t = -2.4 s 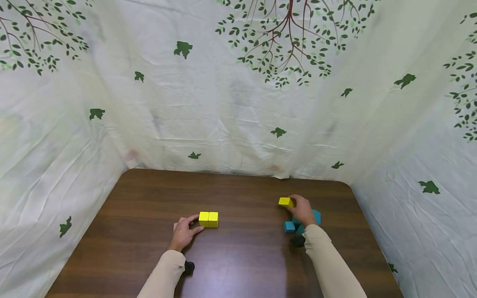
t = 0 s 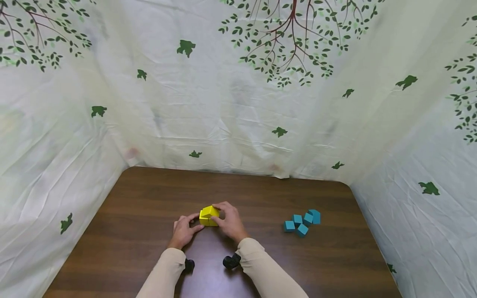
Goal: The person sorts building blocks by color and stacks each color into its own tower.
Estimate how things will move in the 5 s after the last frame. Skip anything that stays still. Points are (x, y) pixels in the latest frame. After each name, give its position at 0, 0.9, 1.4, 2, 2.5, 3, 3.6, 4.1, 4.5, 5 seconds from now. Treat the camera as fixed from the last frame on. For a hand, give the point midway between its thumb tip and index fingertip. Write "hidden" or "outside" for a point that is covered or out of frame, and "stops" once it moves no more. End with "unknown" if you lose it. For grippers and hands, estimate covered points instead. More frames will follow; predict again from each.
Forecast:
blue cube: (289, 226) (289, 226) (289, 226) (289, 226) (289, 226) (289, 226) (291, 226) (290, 225) (284, 227) (254, 225)
left hand: (195, 220) (195, 219) (192, 223) (186, 224) (232, 204) (280, 208) (283, 225) (281, 225) (275, 226) (246, 225)
right hand: (205, 211) (205, 213) (223, 213) (261, 215) (283, 220) (287, 226) (284, 226) (284, 226) (278, 225) (252, 226)

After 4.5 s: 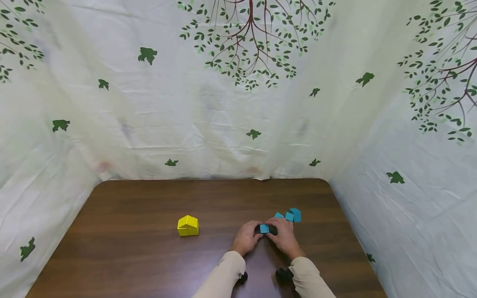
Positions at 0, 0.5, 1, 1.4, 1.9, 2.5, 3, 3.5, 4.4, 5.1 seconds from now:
blue cube: (264, 229) (234, 230) (219, 229) stops
blue cube: (279, 216) (279, 216) (279, 216) (279, 216) (279, 216) (279, 216) (279, 216) (277, 218) (266, 219) (237, 225)
left hand: (255, 229) (225, 230) (211, 229) stops
right hand: (258, 228) (232, 232) (216, 231) (215, 230) (214, 230) (236, 221) (269, 218) (270, 218) (261, 219) (232, 224)

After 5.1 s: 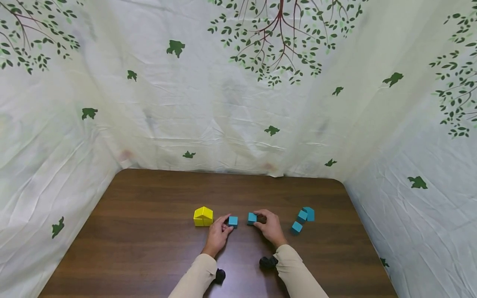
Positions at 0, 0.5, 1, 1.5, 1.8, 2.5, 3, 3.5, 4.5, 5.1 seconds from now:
blue cube: (252, 219) (242, 220) stops
blue cube: (297, 227) (297, 227) (297, 227) (297, 227) (297, 227) (300, 228) (301, 230) (300, 230) (279, 225) (252, 212)
right hand: (247, 218) (237, 220) (236, 220) (242, 219) (260, 216) (288, 224) (290, 226) (292, 230) (272, 224) (246, 212)

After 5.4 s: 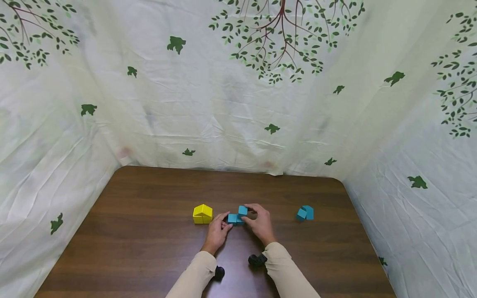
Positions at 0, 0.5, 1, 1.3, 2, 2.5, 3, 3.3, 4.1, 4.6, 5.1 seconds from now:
blue cube: (243, 211) (234, 213) stops
blue cube: (301, 214) (301, 214) (301, 214) (301, 214) (301, 214) (301, 214) (301, 215) (301, 216) (289, 219) (275, 220) (263, 217)
right hand: (236, 211) (228, 213) (226, 213) (227, 214) (242, 214) (288, 211) (291, 213) (291, 215) (281, 219) (268, 220) (255, 216)

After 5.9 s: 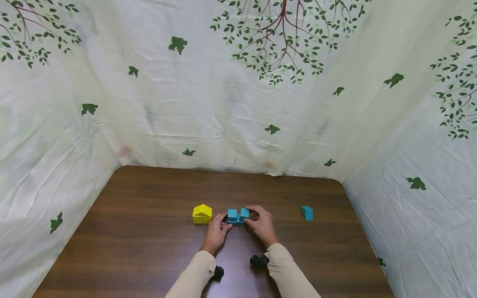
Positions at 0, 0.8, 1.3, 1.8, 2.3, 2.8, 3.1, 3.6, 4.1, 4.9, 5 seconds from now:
blue triangular block: (308, 213) (308, 213) (308, 213) (308, 213) (308, 213) (308, 212) (308, 213) (303, 215) (284, 215) (252, 212) (249, 211)
right hand: (238, 213) (235, 214) (240, 215) (288, 214) (302, 215) (302, 213) (303, 213) (298, 215) (278, 217) (250, 213) (247, 212)

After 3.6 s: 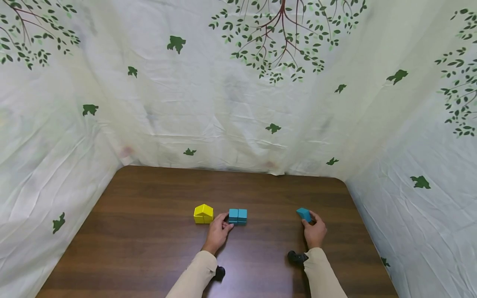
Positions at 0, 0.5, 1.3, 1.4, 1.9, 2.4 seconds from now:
blue triangular block: (305, 214) (285, 215) (253, 212) (250, 211) (241, 210) (237, 212)
right hand: (299, 215) (280, 216) (251, 212) (248, 211) (238, 210) (235, 211)

